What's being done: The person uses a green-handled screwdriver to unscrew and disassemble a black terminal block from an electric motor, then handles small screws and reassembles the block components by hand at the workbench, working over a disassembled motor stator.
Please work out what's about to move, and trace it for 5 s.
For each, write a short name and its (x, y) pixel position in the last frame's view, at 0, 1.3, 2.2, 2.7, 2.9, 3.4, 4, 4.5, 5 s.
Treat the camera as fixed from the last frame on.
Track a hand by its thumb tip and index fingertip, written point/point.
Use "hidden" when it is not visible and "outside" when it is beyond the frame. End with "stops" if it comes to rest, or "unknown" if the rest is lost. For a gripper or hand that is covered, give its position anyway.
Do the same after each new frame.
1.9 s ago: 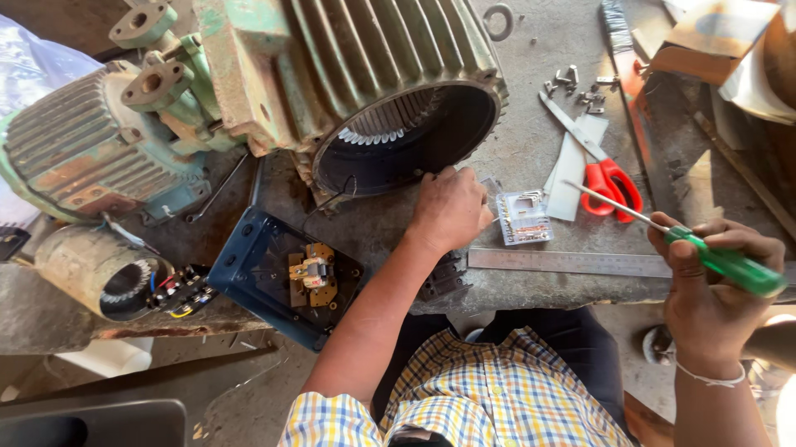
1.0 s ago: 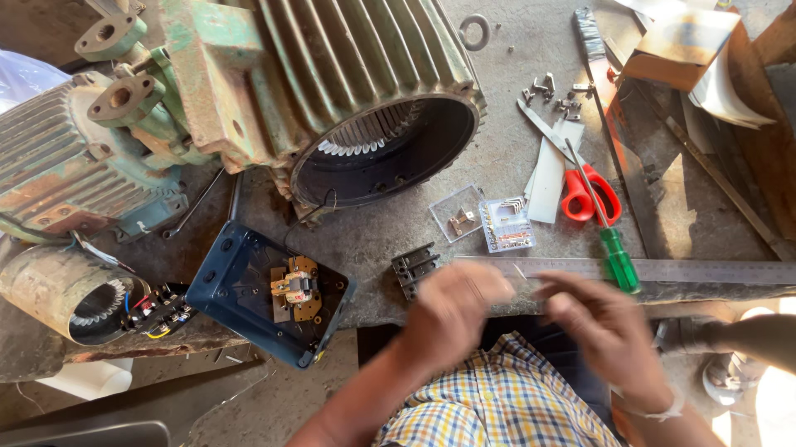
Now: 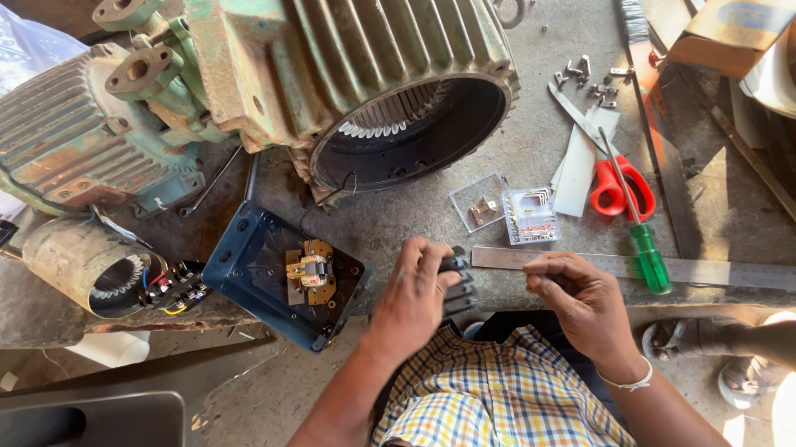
black terminal block: (455, 281) (470, 345) (452, 350) (433, 342) (430, 339) (427, 329) (436, 327) stops
small metal contact strip: hidden (505, 328) (486, 323) (478, 321) (476, 319) (477, 306) hidden hidden (481, 296)
left hand: (456, 273)/(451, 250) (481, 334)/(476, 298) (467, 334)/(459, 298) (459, 330)/(452, 296) (458, 329)/(449, 294) (458, 317)/(450, 285) (467, 317)/(457, 285) (469, 317)/(458, 285) (464, 308)/(456, 281)
right hand: (535, 282)/(529, 271) (521, 325)/(526, 294) (537, 232)/(534, 218) (516, 230)/(517, 216) (511, 240)/(509, 223) (506, 294)/(523, 264) (485, 319)/(497, 301) (484, 313)/(502, 291) (640, 327)/(644, 254)

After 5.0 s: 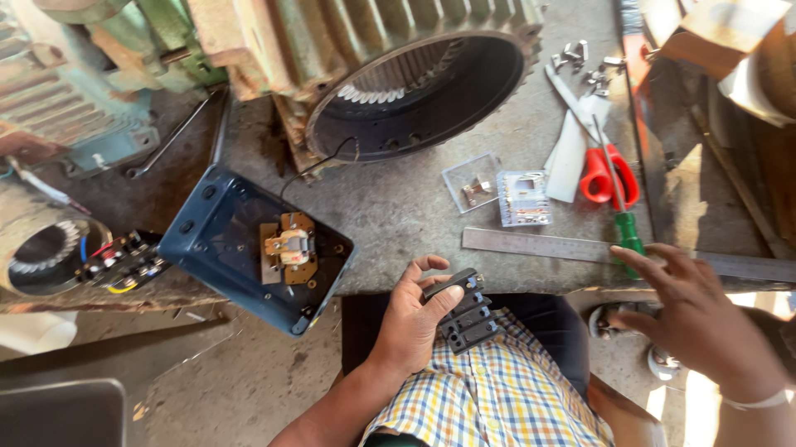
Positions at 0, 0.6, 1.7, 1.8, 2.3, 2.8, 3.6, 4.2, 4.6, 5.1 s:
green-handled screwdriver: (626, 223) hidden (596, 327) (599, 326) (576, 333) (557, 328) (551, 324) (558, 302) (538, 317) (543, 319)
black terminal block: (463, 310) (462, 303) (459, 298) (460, 298) (459, 297) (456, 294) (456, 294) (413, 237) stops
small metal contact strip: (474, 281) (472, 271) (466, 264) (468, 263) hidden hidden hidden hidden hidden hidden
left hand: (457, 292)/(447, 265) (455, 285)/(444, 258) (452, 278)/(447, 258) (451, 277)/(448, 258) (457, 282)/(453, 267) (450, 277)/(443, 261) (449, 278)/(439, 259) (420, 238)/(414, 219) (425, 234)/(417, 214) (428, 238)/(421, 218)
right hand: (616, 312)/(626, 244) (702, 307)/(717, 274) (699, 347)/(601, 320) (697, 343)/(600, 323) (656, 368)/(595, 326) (578, 379)/(587, 349) (569, 376)/(591, 340) (573, 329)/(589, 296) (541, 343)/(556, 311) (548, 345)/(558, 311)

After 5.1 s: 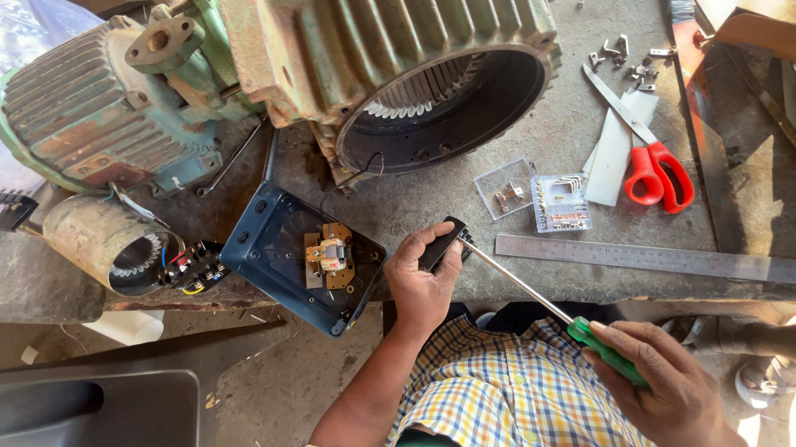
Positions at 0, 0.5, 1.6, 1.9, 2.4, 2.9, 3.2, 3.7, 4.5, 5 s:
green-handled screwdriver: (582, 332) (574, 341) (586, 336) (581, 334) (566, 330) (557, 326) (568, 332) (676, 303) (528, 231) (523, 208)
black terminal block: (444, 245) (443, 248) (445, 257) (443, 254) (439, 251) (439, 245) (442, 248) (464, 269) (468, 267) (470, 266)
left hand: (458, 246)/(451, 227) (456, 247)/(448, 229) (459, 258)/(453, 239) (458, 256)/(452, 237) (455, 252)/(448, 222) (453, 247)/(448, 212) (454, 246)/(450, 212) (471, 250)/(474, 231) (487, 309)/(477, 229) (494, 309)/(476, 226)
right hand: (590, 359)/(599, 323) (584, 376)/(590, 338) (575, 354)/(600, 331) (562, 354)/(584, 320) (582, 367)/(569, 313) (584, 365)/(559, 311) (562, 356)/(565, 316) (685, 311)/(737, 270) (528, 237)/(556, 191) (523, 211)/(549, 158)

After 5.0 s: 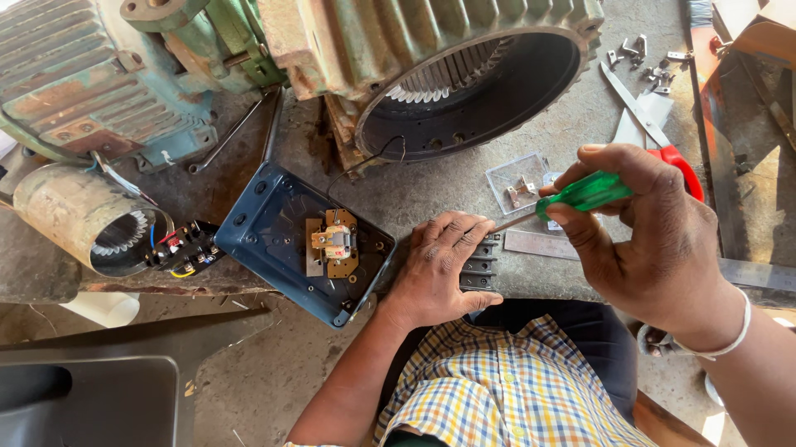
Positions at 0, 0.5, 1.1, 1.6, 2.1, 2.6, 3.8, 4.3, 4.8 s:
green-handled screwdriver: (560, 204) (554, 203) (543, 205) (534, 207) (528, 207) hidden hidden hidden (581, 169)
left hand: (501, 306)/(488, 221) (501, 306)/(488, 223) (499, 301)/(490, 224) (493, 235)/(495, 223) (500, 232)/(503, 231) (488, 231)/(498, 225) (490, 236)/(505, 222) (493, 235)/(501, 229) (486, 236)/(496, 225)
right hand: (556, 207)/(596, 153) (545, 212)/(581, 151) (579, 172)/(545, 209) (558, 176)/(531, 195) (576, 191)/(568, 224) (543, 168)/(527, 214) (584, 189)/(571, 231) (569, 212)/(563, 243) (578, 170)/(573, 213)

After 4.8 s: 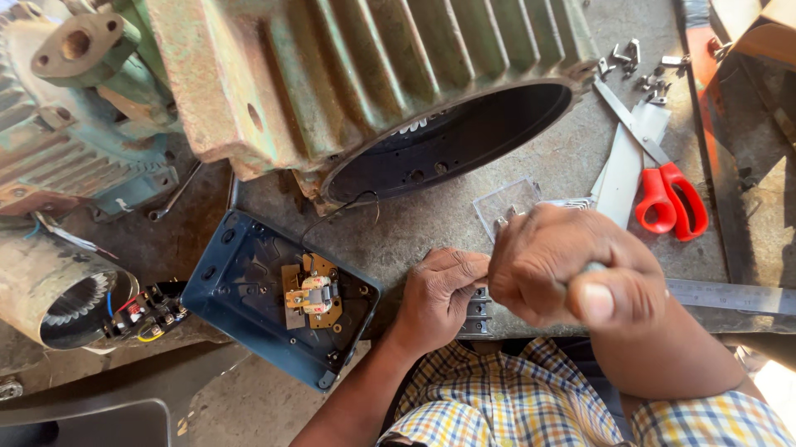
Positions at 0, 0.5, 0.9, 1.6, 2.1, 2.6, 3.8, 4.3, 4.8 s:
green-handled screwdriver: (592, 269) (599, 269) (594, 353) (519, 343) (575, 336) (691, 269) (619, 327) (603, 366) (608, 335)
black terminal block: (475, 310) (475, 311) (471, 378) (451, 366) (473, 380) (477, 296) hidden (469, 296) (482, 300)
small metal contact strip: hidden hidden (495, 352) (477, 342) hidden hidden hidden (483, 271) (508, 292)
small metal contact strip: hidden hidden hidden hidden hidden hidden (525, 274) (550, 340) (554, 316)
left hand: (481, 279)/(491, 268) (498, 366)/(489, 266) (433, 380)/(488, 314) (410, 340)/(439, 320) (487, 426)/(470, 342) (517, 340)/(480, 272) (509, 278)/(515, 267) (552, 360)/(549, 338) (507, 338)/(475, 274)
right hand: (593, 295)/(582, 307) (725, 227)/(636, 237) (557, 368)/(544, 318) (487, 376)/(469, 327) (539, 351)/(529, 310) (612, 238)/(611, 231) (574, 322)/(566, 289) (556, 346)/(553, 335) (565, 323)/(565, 311)

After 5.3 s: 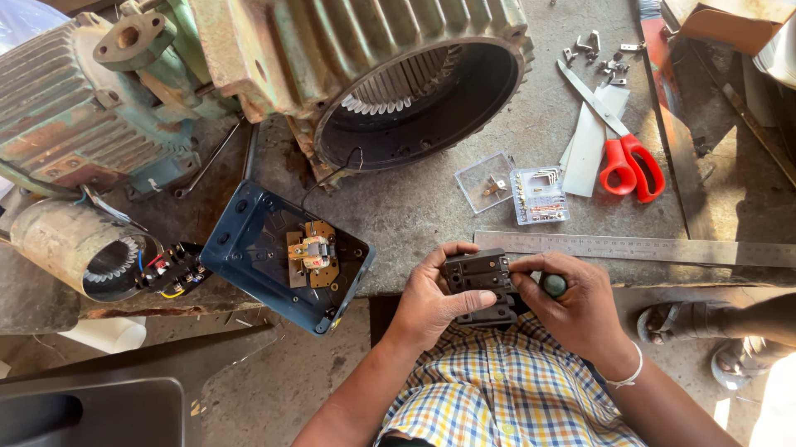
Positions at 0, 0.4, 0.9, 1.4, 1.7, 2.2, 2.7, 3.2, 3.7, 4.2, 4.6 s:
green-handled screwdriver: (553, 284) (560, 287) (564, 288) (580, 248) (609, 223) (605, 216) (597, 216) (540, 265) (547, 264) (553, 269) (557, 280)
black terminal block: (480, 286) (483, 288) (486, 290) (470, 289) (461, 288) (453, 268) (451, 266) (463, 261) (470, 251) stops
small metal contact strip: (510, 274) (511, 277) (514, 281) (498, 279) (489, 275) (480, 257) (479, 254) hidden hidden hidden hidden
left hand: (492, 299)/(477, 248) (495, 299)/(467, 233) (493, 302)/(478, 245) (475, 292)/(463, 256) (464, 288)/(453, 253) (459, 267)/(448, 237) (459, 264)/(448, 234) (470, 260)/(456, 232) (485, 256)/(466, 228) stops
right hand: (516, 280)/(515, 265) (520, 281)/(527, 267) (520, 285)/(532, 269) (553, 243)/(546, 234) (541, 207)/(545, 199) (529, 202)/(537, 199) (516, 210)/(539, 205) (509, 256)/(513, 248) (501, 268)/(502, 245) (502, 272)/(497, 249) (503, 279)/(498, 248)

